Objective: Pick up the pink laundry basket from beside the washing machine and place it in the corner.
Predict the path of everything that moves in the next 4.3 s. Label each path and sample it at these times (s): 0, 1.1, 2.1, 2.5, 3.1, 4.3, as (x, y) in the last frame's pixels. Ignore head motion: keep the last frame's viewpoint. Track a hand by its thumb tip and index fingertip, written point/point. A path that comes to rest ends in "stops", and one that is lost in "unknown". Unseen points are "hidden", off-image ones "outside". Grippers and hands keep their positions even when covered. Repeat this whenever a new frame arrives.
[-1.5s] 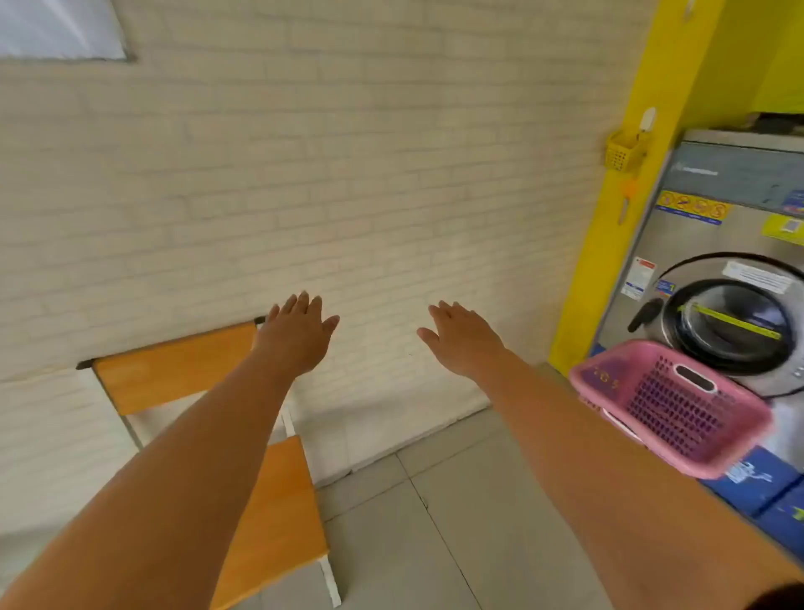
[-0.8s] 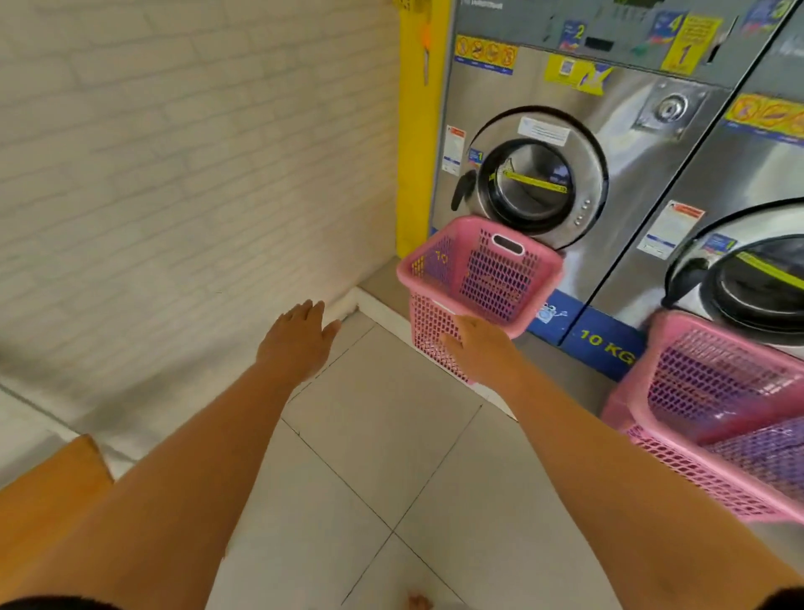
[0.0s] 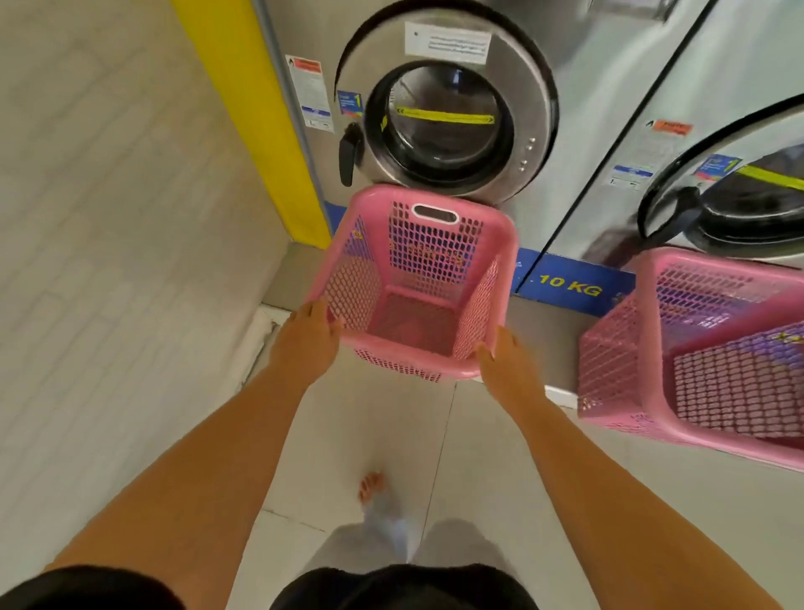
pink square laundry basket: (417, 287) (419, 274) (362, 312) (317, 383) (194, 556) (153, 587)
left hand: (337, 321)/(322, 311) (346, 263)/(344, 230) (264, 313)/(259, 276) (206, 449)/(183, 404) outside outside
right hand: (478, 343)/(491, 338) (485, 294)/(497, 268) (461, 302)/(459, 268) (413, 325)/(392, 290) (261, 438)/(230, 414) (201, 490)/(168, 483)

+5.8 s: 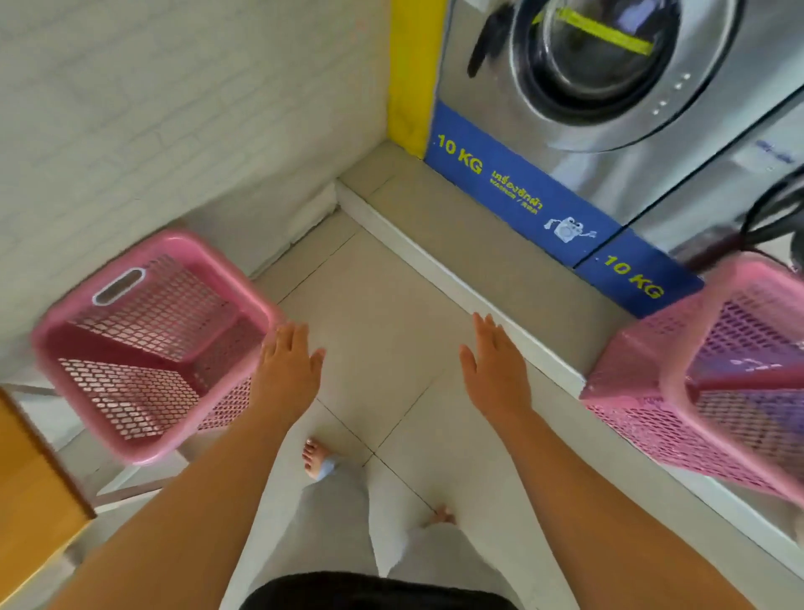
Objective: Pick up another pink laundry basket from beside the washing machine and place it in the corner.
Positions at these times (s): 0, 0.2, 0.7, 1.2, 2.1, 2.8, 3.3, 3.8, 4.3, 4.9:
pink square laundry basket: (710, 377) (710, 377) (710, 377) (710, 377) (684, 385) (612, 397) (453, 382) (190, 334) (95, 321) (178, 338)
left hand: (318, 349)/(299, 322) (438, 375)/(420, 339) (654, 391)/(639, 354) (728, 362)/(720, 329) (709, 330)/(732, 297) (614, 359)/(622, 316) (358, 437)/(355, 381) outside outside outside
right hand: (466, 346)/(480, 314) (580, 409)/(595, 379) (792, 494)/outside outside outside outside (638, 379)/(629, 333) (404, 306)/(374, 237) (196, 241)/(144, 195) (197, 248)/(177, 229)

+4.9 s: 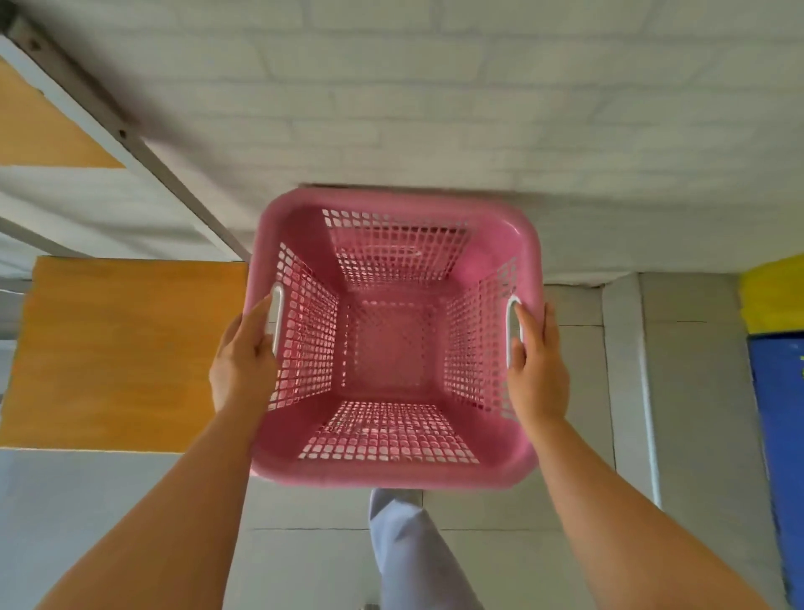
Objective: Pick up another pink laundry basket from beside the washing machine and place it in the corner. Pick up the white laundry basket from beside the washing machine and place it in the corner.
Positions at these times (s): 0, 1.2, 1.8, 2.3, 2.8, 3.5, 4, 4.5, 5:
left hand: (264, 336)/(269, 296) (335, 456)/(329, 407) outside outside outside outside outside outside outside
right hand: (515, 342)/(517, 305) (523, 523)/(550, 477) outside outside outside outside outside outside outside

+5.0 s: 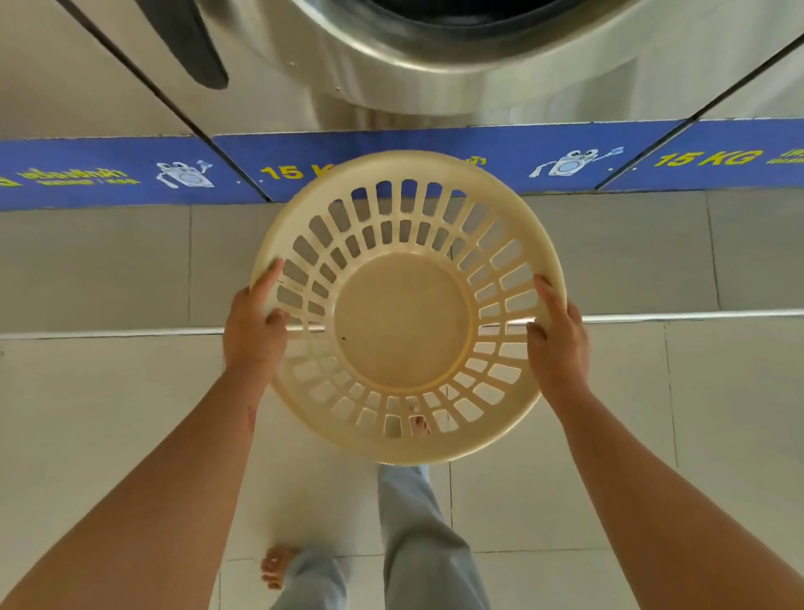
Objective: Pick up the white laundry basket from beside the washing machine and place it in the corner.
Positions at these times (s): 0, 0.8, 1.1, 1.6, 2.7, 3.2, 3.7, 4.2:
round off-white laundry basket: (407, 311) (29, 566) outside outside outside outside outside outside
left hand: (278, 310)/(276, 259) outside outside outside outside outside outside outside
right hand: (539, 325)/(542, 278) outside outside outside outside outside outside outside

